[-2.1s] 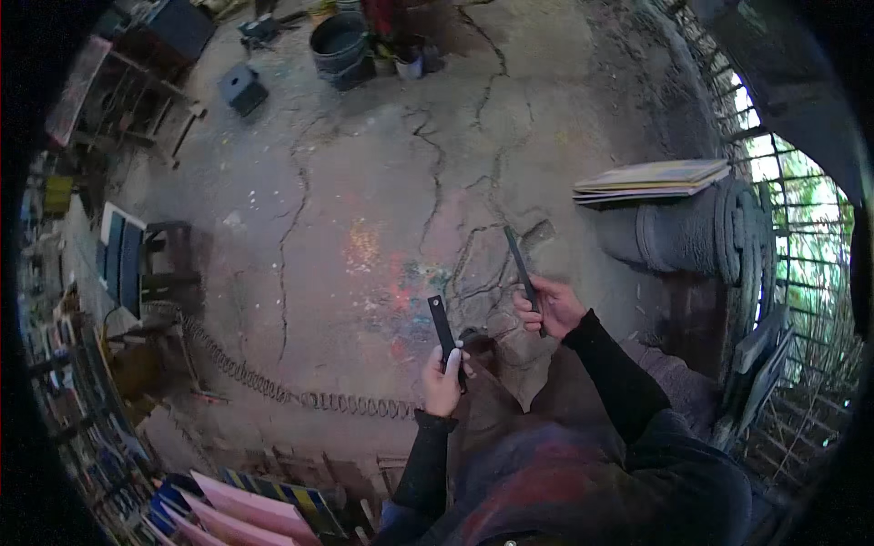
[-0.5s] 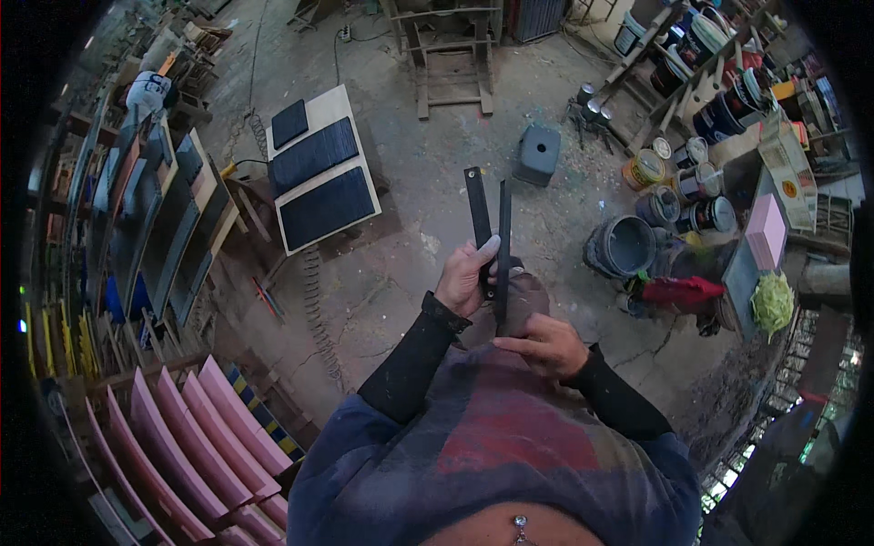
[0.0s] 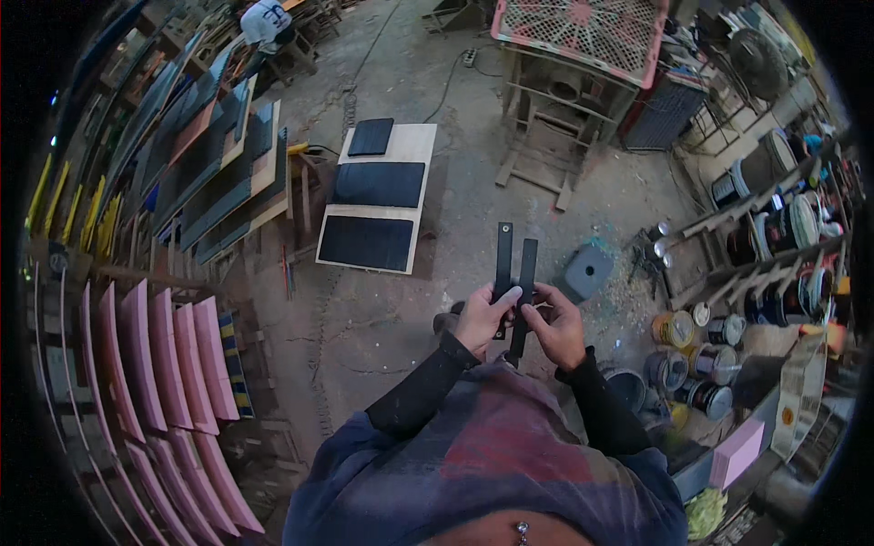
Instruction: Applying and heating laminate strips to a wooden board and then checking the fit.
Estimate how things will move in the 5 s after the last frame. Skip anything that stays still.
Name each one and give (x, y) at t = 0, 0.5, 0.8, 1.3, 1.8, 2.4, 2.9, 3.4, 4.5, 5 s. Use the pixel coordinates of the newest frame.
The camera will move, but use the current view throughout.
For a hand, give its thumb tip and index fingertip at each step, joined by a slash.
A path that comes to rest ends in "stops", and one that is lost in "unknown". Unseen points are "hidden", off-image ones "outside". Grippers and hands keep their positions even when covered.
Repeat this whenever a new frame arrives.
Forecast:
black laminate strip: (503, 277) (472, 157) (462, 116) (451, 85) (408, 78) (376, 134) (371, 132) (370, 105) (358, 149) hidden
black laminate strip: (524, 295) (495, 155) (474, 118) (458, 79) (411, 75) (378, 130) (371, 130) (368, 104) (355, 148) hidden
left hand: (512, 286)/(519, 288) (470, 161)/(480, 157) (462, 119)/(465, 115) (454, 88)/(453, 88) (410, 77)/(412, 78) (387, 124)/(389, 129) (380, 124)/(385, 128) (372, 93)/(379, 96) (398, 134)/(404, 143) (393, 133)/(401, 144)
right hand: (524, 307)/(526, 283) (498, 158)/(498, 151) (477, 126)/(482, 121) (463, 82)/(459, 78) (419, 74)/(417, 75) (400, 124)/(388, 122) (386, 109)/(373, 117) (378, 86)/(371, 96) (359, 137)/(354, 142) (361, 137)/(356, 146)

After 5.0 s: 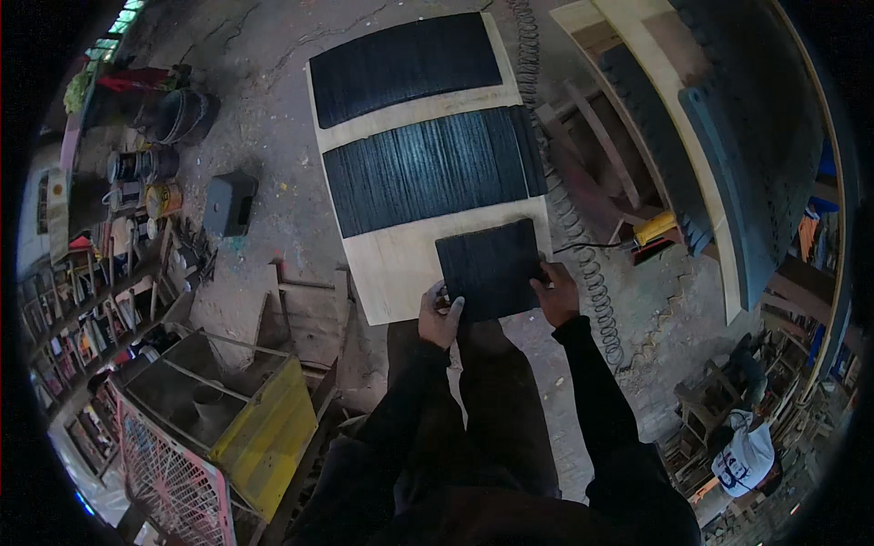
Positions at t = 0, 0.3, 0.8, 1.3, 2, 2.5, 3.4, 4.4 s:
small stack of black strips: (489, 270) (454, 275) (443, 276) stops
thin bundle of black strips: (529, 150) (529, 150) (531, 151) (539, 159) (504, 269) hidden hidden hidden
left hand: (460, 299)/(443, 282) (426, 305)/(411, 290) (414, 298)/(401, 289) (415, 299)/(405, 292) (415, 297)/(403, 290) (415, 296)/(406, 291) (349, 214)/(343, 206) (359, 282)/(354, 270)
right hand: (531, 283)/(539, 262) (500, 288)/(508, 270) (530, 185)/(548, 169) (539, 197)/(554, 183) (508, 306)/(516, 277) (514, 295)/(512, 271) (526, 165)/(530, 153) (526, 189)/(532, 168)

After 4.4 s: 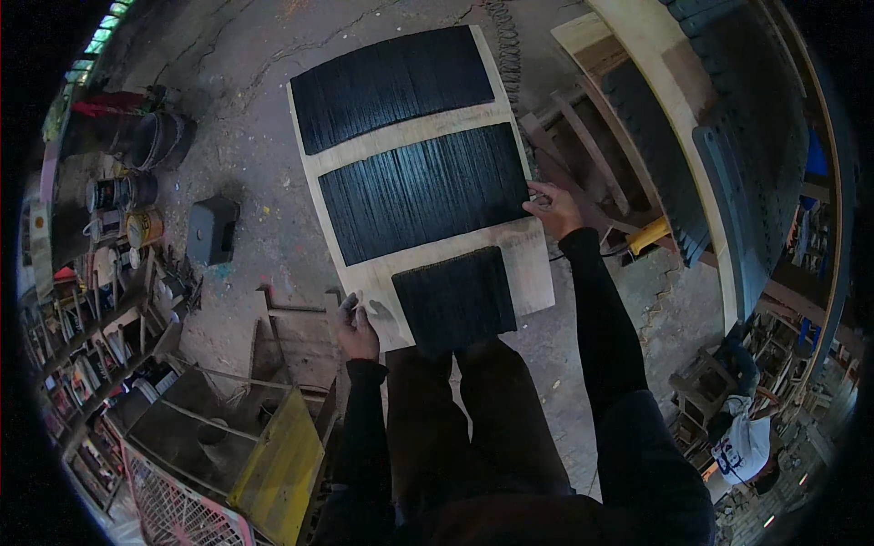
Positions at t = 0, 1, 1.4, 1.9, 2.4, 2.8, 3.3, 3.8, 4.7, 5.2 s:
thin bundle of black strips: (520, 168) (515, 281) (514, 284) hidden hidden hidden hidden hidden hidden hidden
left hand: (359, 309)/(353, 297) (406, 325)/(400, 313) (410, 327)/(402, 313) (378, 322)/(368, 305) (444, 265)/(446, 241) (450, 267)/(449, 245) (337, 209)/(332, 196) (318, 146)/(310, 136) stops
right hand: (524, 206)/(528, 183) (522, 319)/(525, 291) (522, 311)/(521, 284) (505, 308)/(502, 292) (473, 348)/(471, 333) (478, 343)/(474, 334) (514, 131)/(515, 121) (497, 107)/(500, 91) (496, 108)/(505, 83) (493, 104)/(506, 84)

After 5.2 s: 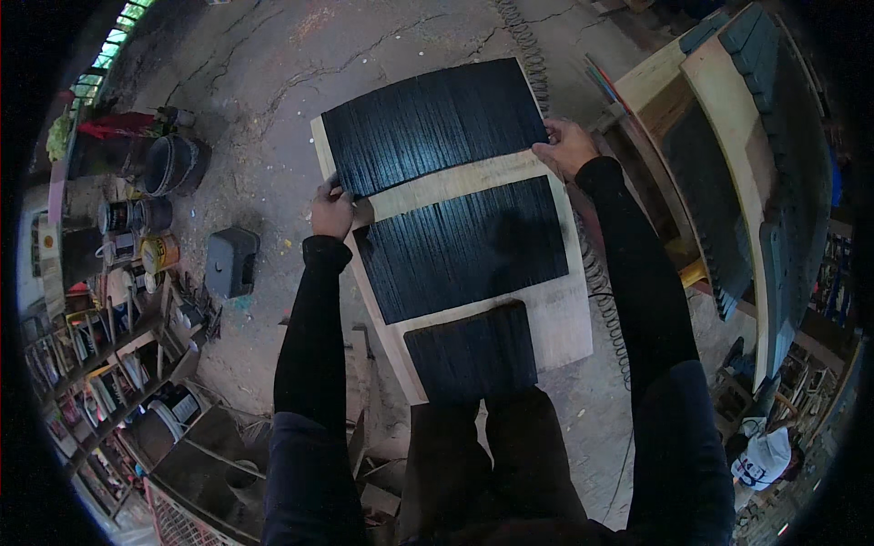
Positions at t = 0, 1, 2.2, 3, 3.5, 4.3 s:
thin bundle of black strips: (531, 100) (534, 98) (538, 101) (536, 334) (534, 333) hidden
left hand: (347, 192)/(339, 174) (339, 188)/(341, 175) (337, 189)/(336, 175) (411, 374)/(405, 360) (422, 376)/(412, 360) (425, 376)/(417, 359)
right hand: (534, 148)/(545, 124) (547, 143)/(546, 120) (553, 142)/(556, 134) (543, 381)/(549, 365) (539, 371)/(545, 345) (552, 353)/(553, 336)

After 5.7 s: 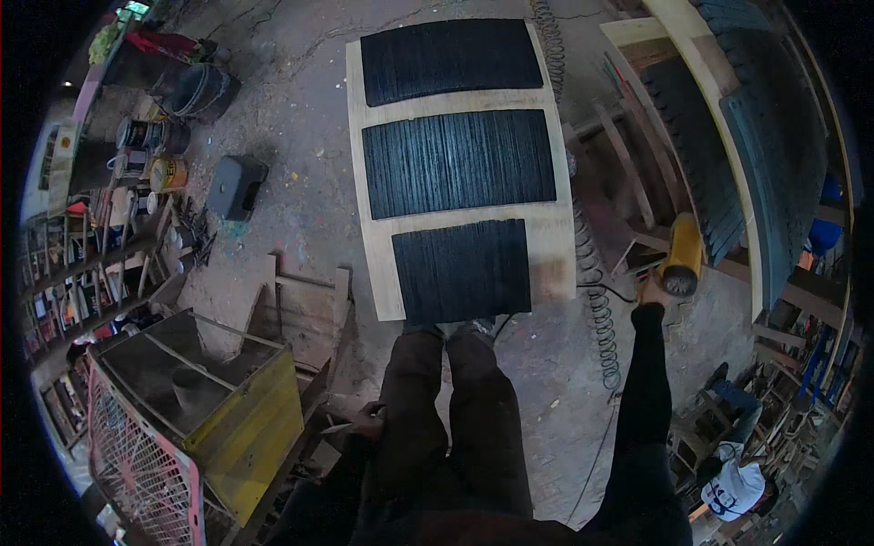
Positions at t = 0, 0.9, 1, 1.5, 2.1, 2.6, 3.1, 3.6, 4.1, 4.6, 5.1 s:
yellow heat gun: (683, 253) (583, 407) (580, 408) (586, 400) (611, 444) (636, 393) (659, 370) (665, 397) (673, 421) (646, 423) (642, 420)
left hand: (385, 409)/(383, 404) (399, 405)/(396, 401) (399, 405)/(396, 401) (395, 408)/(393, 404) (453, 394)/(456, 383) (551, 296)/(551, 279) (535, 309)/(531, 294) (542, 336)/(543, 318) (516, 280)/(524, 258) (511, 249)/(522, 234) (522, 261)/(524, 238)
right hand: (654, 271)/(659, 269) (566, 448)/(578, 431) (564, 445)/(575, 428) (565, 442)/(580, 415) (581, 455)/(597, 437) (609, 417)/(624, 398) (629, 395)/(645, 369) (641, 424)/(655, 398) (649, 455)/(661, 427) (624, 468)/(632, 446) (614, 467)/(628, 444)

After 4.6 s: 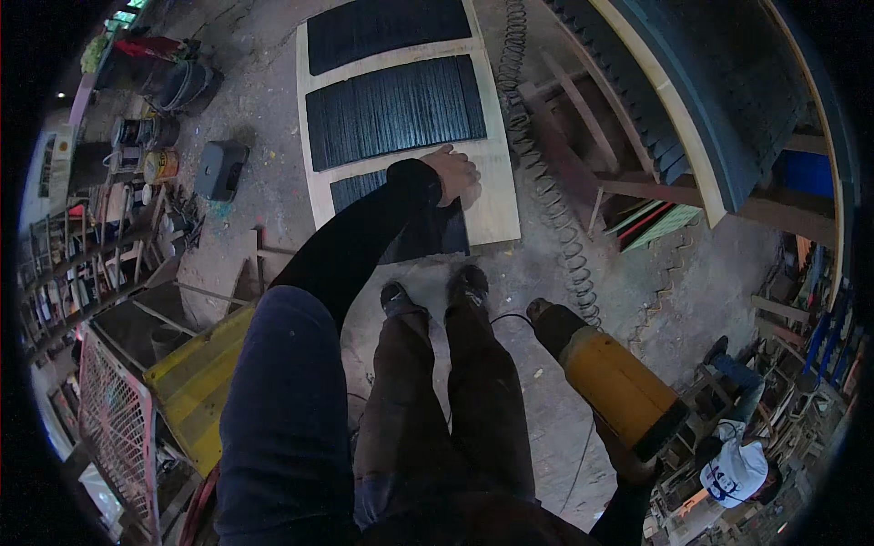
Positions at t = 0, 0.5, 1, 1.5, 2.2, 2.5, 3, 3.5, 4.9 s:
yellow heat gun: (612, 381) (609, 376) (621, 376) (625, 372) (586, 400) (566, 397) (454, 397) (376, 371) (394, 332)
left hand: (452, 193)/(466, 179) (463, 204)/(466, 182) (464, 250)/(468, 215) (466, 249)/(464, 201) (403, 392)/(391, 381) (392, 388)/(384, 382) (374, 395)/(369, 390) (369, 396)/(368, 394) (383, 283)/(371, 253)
right hand: (596, 437)/(605, 412) (583, 435)/(599, 409) (602, 430)/(610, 407) (604, 425)/(614, 402) (577, 451)/(591, 426) (542, 454)/(563, 428) (461, 451)/(463, 421) (383, 408)/(394, 385) (393, 394)/(397, 360)

